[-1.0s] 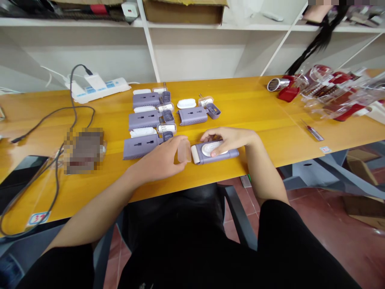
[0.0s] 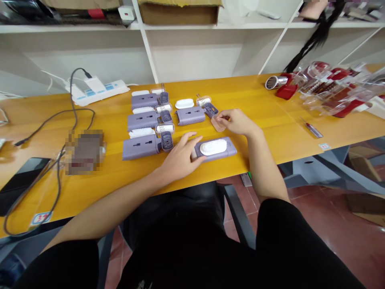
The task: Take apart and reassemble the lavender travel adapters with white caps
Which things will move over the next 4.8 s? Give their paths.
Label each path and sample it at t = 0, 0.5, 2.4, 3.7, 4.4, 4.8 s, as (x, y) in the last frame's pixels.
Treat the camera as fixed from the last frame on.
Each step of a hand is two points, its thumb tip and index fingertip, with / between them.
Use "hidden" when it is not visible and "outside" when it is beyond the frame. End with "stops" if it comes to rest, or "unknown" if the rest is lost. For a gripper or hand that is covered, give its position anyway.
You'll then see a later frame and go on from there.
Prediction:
white oval cable coil: (213, 147) (213, 147) (196, 133) (194, 128) stops
left hand: (202, 156)/(204, 136) (200, 158)/(201, 142) (202, 165)/(198, 143) (200, 165)/(196, 140) (197, 157)/(197, 151) (198, 158)/(196, 152)
right hand: (218, 122)/(218, 124) (215, 123)/(214, 122) (196, 133)/(192, 132) unknown

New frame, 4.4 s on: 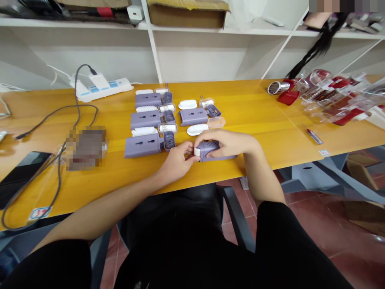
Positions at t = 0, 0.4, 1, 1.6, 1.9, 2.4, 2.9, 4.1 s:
lavender adapter body: (215, 152) (217, 154) (223, 154) (211, 157) (211, 157) (210, 156) (210, 156) (199, 142)
small white charger plug: (197, 152) (197, 155) (194, 145) (193, 142) (196, 140) (218, 118) (214, 123) (214, 122)
lavender end cap: (233, 156) (237, 156) (241, 156) (228, 157) (228, 157) (228, 156) (227, 156) (217, 139)
left hand: (198, 158)/(198, 152) (199, 160)/(198, 154) (196, 150)/(195, 140) (200, 146)/(189, 130) (201, 151)/(188, 127) (201, 165)/(201, 134) (200, 168)/(201, 141) (187, 154)/(194, 131)
right hand: (209, 156)/(196, 151) (208, 158)/(198, 152) (209, 153)/(201, 144) (196, 139)/(191, 138) (194, 139)/(194, 135) (216, 122)/(213, 115) (214, 122)/(210, 118) (214, 143)/(205, 134)

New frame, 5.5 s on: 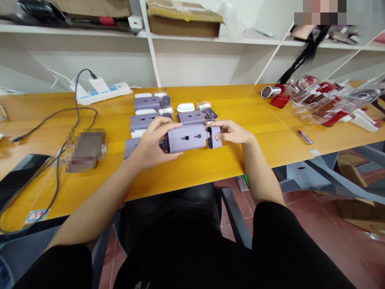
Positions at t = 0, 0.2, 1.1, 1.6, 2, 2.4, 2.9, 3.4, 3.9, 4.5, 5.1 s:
lavender adapter body: (188, 137) (187, 136) (199, 156) (201, 163) stops
lavender end cap: (215, 137) (218, 134) (238, 124) (223, 135) (213, 142) (207, 138) (223, 124) (219, 135) (219, 139) (220, 135) (220, 135)
clear plastic insert: (208, 136) (209, 134) (222, 121) (206, 134) (198, 142) (192, 143) (188, 135) (191, 130) (193, 133) (195, 134) (199, 140)
left hand: (181, 151)/(183, 127) (182, 150)/(179, 123) (192, 169)/(190, 147) (195, 175)/(194, 158) (192, 151)/(195, 139) (188, 142)/(188, 147) (182, 129)/(178, 142) (182, 136)/(180, 138) (183, 138)/(181, 141) (184, 141)/(183, 141) (190, 143)/(190, 141)
right hand: (214, 140)/(204, 130) (221, 137)/(209, 126) (245, 121)/(232, 119) (227, 135)/(214, 131) (218, 142)/(204, 138) (211, 144)/(202, 128) (223, 131)/(226, 116) (221, 142)/(227, 133) (220, 139)/(229, 140) (221, 121)/(223, 121) (204, 147)/(200, 139)

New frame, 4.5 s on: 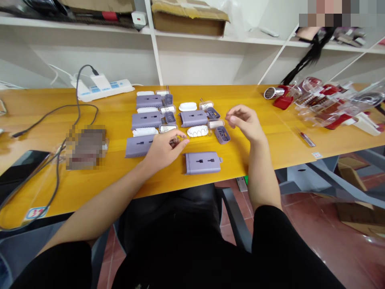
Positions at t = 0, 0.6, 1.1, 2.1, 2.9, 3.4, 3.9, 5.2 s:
lavender adapter body: (202, 163) (202, 163) (202, 163) (203, 161) (204, 140) (203, 139) (199, 140) (199, 140)
clear plastic insert: (197, 134) (202, 140) (217, 125) (216, 126) (216, 127) (216, 126) (220, 123) hidden
left hand: (187, 141)/(185, 141) (193, 143)/(192, 141) (192, 146)/(184, 119) (200, 172)/(205, 154) (201, 148)/(203, 134) (200, 147)/(203, 132) (211, 157)/(218, 150) (141, 142)/(140, 127)
right hand: (224, 122)/(226, 121) (207, 147)/(202, 139) (218, 128)/(219, 127) (218, 131)/(221, 127) (217, 128)/(220, 128) (216, 127)/(219, 127) (219, 120)/(225, 119) (189, 112)/(197, 114)

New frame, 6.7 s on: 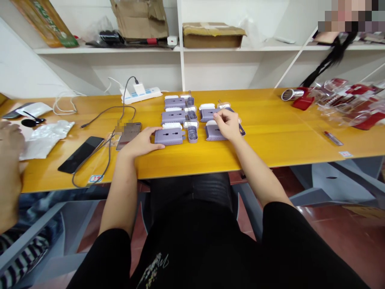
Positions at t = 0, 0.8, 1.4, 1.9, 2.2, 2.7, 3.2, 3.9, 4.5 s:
lavender adapter body: (168, 136) (188, 154) stops
white oval cable coil: (172, 125) (172, 125) (170, 131) (187, 140) (191, 148) stops
left hand: (166, 146)/(163, 129) (175, 147)/(175, 135) (168, 138)/(169, 129) (183, 147)/(179, 132) (185, 164)/(180, 137) (184, 164)/(180, 141) (184, 164)/(182, 145) stops
right hand: (213, 112)/(217, 121) (211, 114)/(216, 123) (208, 116)/(213, 124) (188, 144)/(184, 136) (192, 151)/(186, 145) stops

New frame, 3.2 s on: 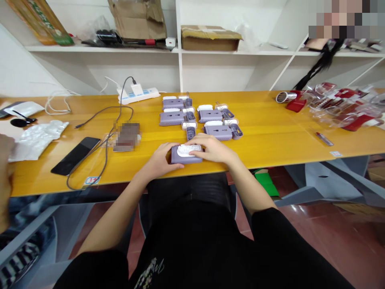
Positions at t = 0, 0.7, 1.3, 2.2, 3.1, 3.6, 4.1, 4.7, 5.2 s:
left hand: (183, 165)/(181, 146) (183, 165)/(181, 145) (183, 164)/(181, 145) (183, 164)/(180, 145) (183, 164)/(181, 145) (183, 164)/(181, 145) (183, 164)/(181, 145) (175, 140)/(177, 136) (182, 130)/(183, 130)
right hand: (189, 153)/(184, 148) (189, 153)/(184, 147) (189, 152)/(183, 146) (190, 156)/(188, 147) (191, 154)/(190, 147) (191, 154)/(188, 148) (189, 154)/(185, 148) (195, 146)/(192, 137) (194, 138)/(193, 138)

